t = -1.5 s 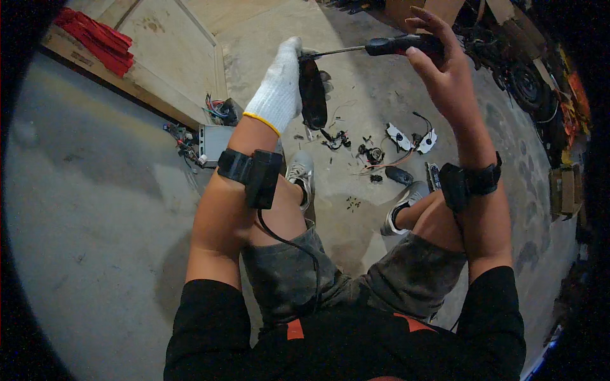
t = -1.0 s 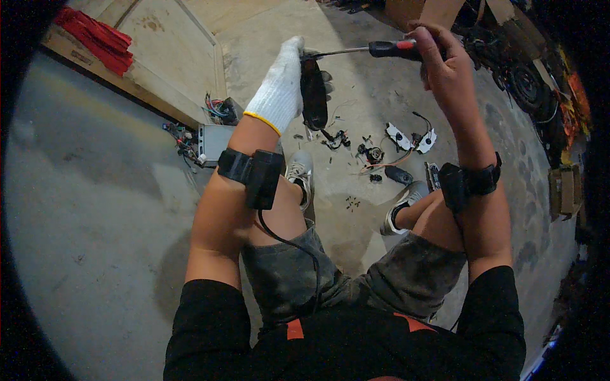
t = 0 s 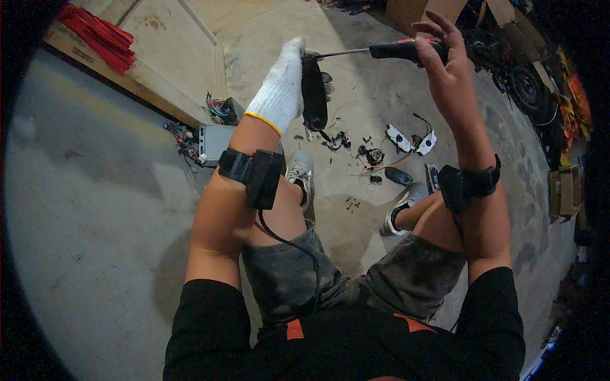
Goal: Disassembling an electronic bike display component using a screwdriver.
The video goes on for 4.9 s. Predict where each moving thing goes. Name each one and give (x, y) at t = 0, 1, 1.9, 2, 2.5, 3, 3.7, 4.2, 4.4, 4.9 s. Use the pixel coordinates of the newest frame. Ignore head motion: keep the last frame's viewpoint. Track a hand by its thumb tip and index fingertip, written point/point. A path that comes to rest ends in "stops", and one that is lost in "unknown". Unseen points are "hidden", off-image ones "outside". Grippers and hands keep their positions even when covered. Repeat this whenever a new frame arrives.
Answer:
black and red screwdriver: (387, 50) (390, 48) (395, 52) (399, 52) (433, 65) (393, 84) (383, 93) (391, 84) hidden hidden
glossy black oval display cover: (315, 94) (315, 95) (318, 96) (320, 95) (326, 97) (338, 106) (336, 113) (325, 116) (338, 117) (354, 99)
left hand: (299, 41)/(316, 60) (301, 41)/(318, 61) (303, 41)/(323, 62) (305, 39)/(325, 63) (317, 40)/(340, 61) (343, 48)/(362, 81) (349, 58)/(361, 94) (345, 53)/(342, 83) (348, 38)/(344, 62) (317, 35)/(355, 62)
right hand: (423, 31)/(425, 14) (421, 39)/(421, 21) (420, 37)/(424, 27) (421, 37)/(424, 28) (456, 28)/(458, 29) (372, 80)/(367, 68) (370, 89)/(370, 82) (372, 83)/(377, 79) (358, 120)/(364, 117) (355, 205)/(360, 203)

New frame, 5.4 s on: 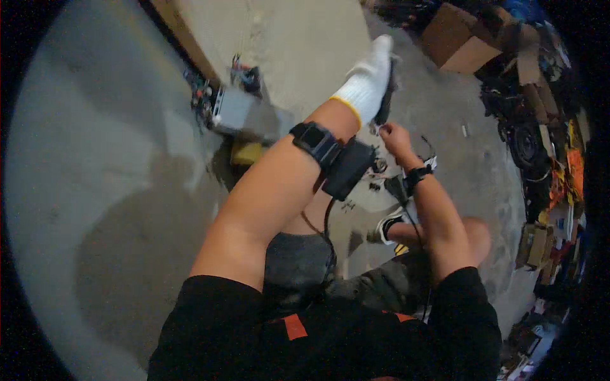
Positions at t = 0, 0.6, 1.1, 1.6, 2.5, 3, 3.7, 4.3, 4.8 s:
black and red screwdriver: hidden (413, 116) (426, 115) (453, 123) hidden hidden (463, 201) hidden hidden
glossy black oval display cover: (386, 97) (407, 93) (410, 84) (435, 99) (410, 193) (395, 192) (404, 193) stops
white-framed digital display module: hidden (417, 99) (428, 103) (432, 119) (456, 113) (476, 121) (465, 161) (439, 205) (432, 208)
left hand: (381, 38)/(398, 69) (377, 31)/(403, 58) (377, 29)/(408, 57) (400, 44)/(411, 73) (428, 46)/(428, 64) (414, 46)/(426, 67) (485, 121)/(457, 117) (461, 113)/(433, 89) (453, 120)/(430, 93)
right hand: (380, 129)/(383, 127) (397, 124)/(411, 91) (408, 120)/(406, 102) (432, 127)/(437, 101) (405, 210)/(413, 204) (394, 207)/(404, 199) (461, 178)/(455, 170) (438, 211)/(439, 216) (433, 211)/(434, 217)

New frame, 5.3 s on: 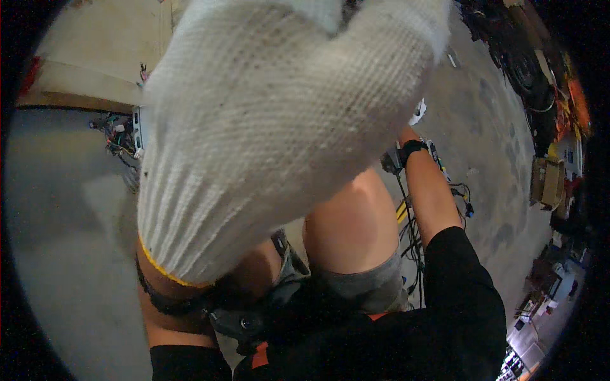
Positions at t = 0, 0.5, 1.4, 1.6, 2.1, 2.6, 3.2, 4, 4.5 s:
black and red screwdriver: hidden (463, 126) (473, 107) (425, 124) (444, 118) (488, 121) (506, 61) (536, 51) (547, 67)
white display unit with black cover: (396, 99) (416, 86) (455, 30) (416, 7) outside (378, 28) (388, 57) (387, 70) (392, 74)
left hand: (437, 61)/(367, 9) outside/(345, 6) unknown
right hand: (370, 109)/(374, 114) (438, 75)/(433, 84) (487, 1)/(477, 2) (440, 21)/(403, 22) (451, 34)/(431, 41) (535, 64)/(522, 72) (554, 59)/(544, 54) unknown

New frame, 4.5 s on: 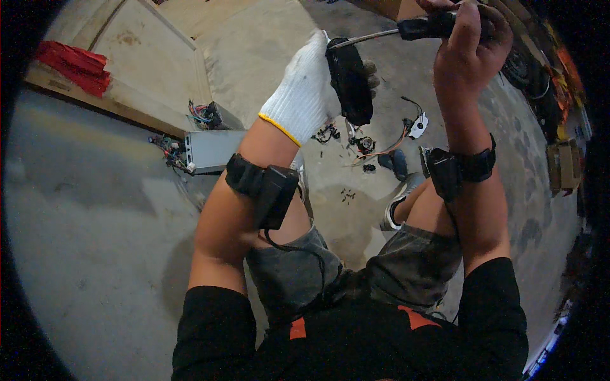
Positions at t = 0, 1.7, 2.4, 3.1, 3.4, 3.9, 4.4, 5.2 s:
black and red screwdriver: (417, 29) (414, 35) (381, 33) (368, 39) (363, 30) (367, 44) (384, 33) (391, 32)
white display unit with black cover: (350, 81) (352, 83) (314, 82) (304, 85) (305, 83) (306, 81) (315, 73) (319, 72)
left hand: (318, 33)/(356, 51) (324, 34)/(360, 54) (289, 36)/(313, 57) (279, 41)/(306, 58) (282, 38)/(306, 57) (280, 36)/(303, 54) (287, 37)/(317, 44) (296, 32)/(324, 40)
right hand: (475, 9)/outside (475, 18)/(483, 6) (417, 3)/(415, 13) (396, 9)/(394, 12) (422, 0)/(413, 8) (394, 28)/(381, 21) (413, 13)/(415, 9) (431, 2)/outside

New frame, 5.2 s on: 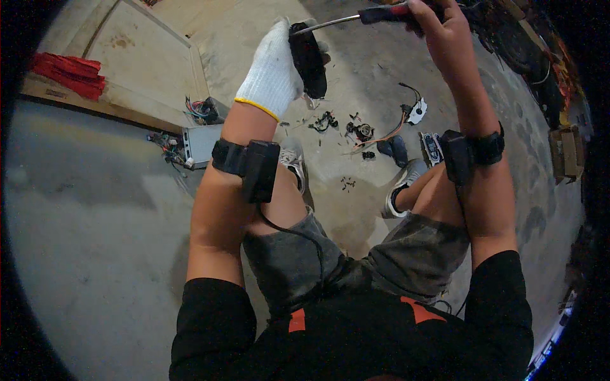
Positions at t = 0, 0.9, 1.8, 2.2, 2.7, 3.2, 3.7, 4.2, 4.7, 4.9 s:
black and red screwdriver: (376, 15) (372, 10) (371, 20) (369, 19) (370, 11) (370, 20) (372, 17) (382, 7) (430, 16) (368, 43)
white display unit with black cover: (308, 61) (301, 59) (297, 59) (296, 59) (298, 59) (297, 60) (303, 60) (315, 61) (325, 66) (336, 69)
left hand: (282, 22)/(311, 28) (276, 22)/(302, 27) (270, 23)/(300, 26) (268, 22)/(300, 26) (268, 24)/(299, 28) (267, 22)/(298, 26) (271, 21)/(302, 27) (281, 22)/(318, 30) (296, 24)/(331, 34) (310, 27)/(339, 38)
right hand: outside outside (394, 0)/(386, 4) (402, 3)/outside outside outside outside outside outside (339, 48)/(342, 32)

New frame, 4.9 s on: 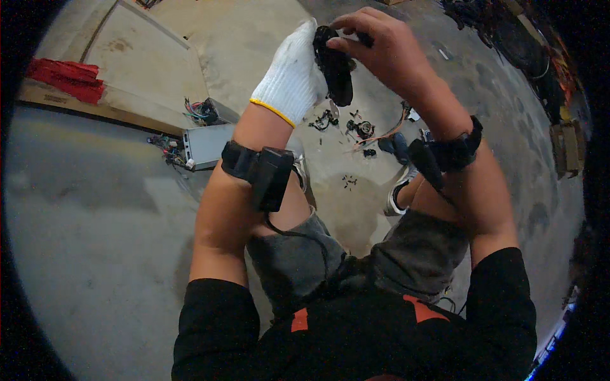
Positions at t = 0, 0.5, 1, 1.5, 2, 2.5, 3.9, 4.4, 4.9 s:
black and red screwdriver: (365, 39) (356, 40) (357, 41) (363, 39) hidden hidden (388, 26) (363, 24) (365, 26)
white display unit with black cover: (335, 67) (339, 72) (337, 72) (315, 69) hidden hidden (296, 59) (304, 58) (307, 60)
left hand: (307, 25)/(336, 35) (346, 44)/(350, 45) (329, 23)/(345, 37) (317, 36)/(325, 42) (293, 31)/(305, 42) (282, 38)/(292, 50) (258, 26)/(295, 24) (267, 25)/(301, 25) (266, 27)/(305, 26)
right hand: (336, 44)/(339, 28) (336, 39)/(337, 30) (336, 42)/(342, 38) (333, 38)/(340, 28) (347, 94)/(347, 86) (354, 181)/(351, 174) outside outside outside

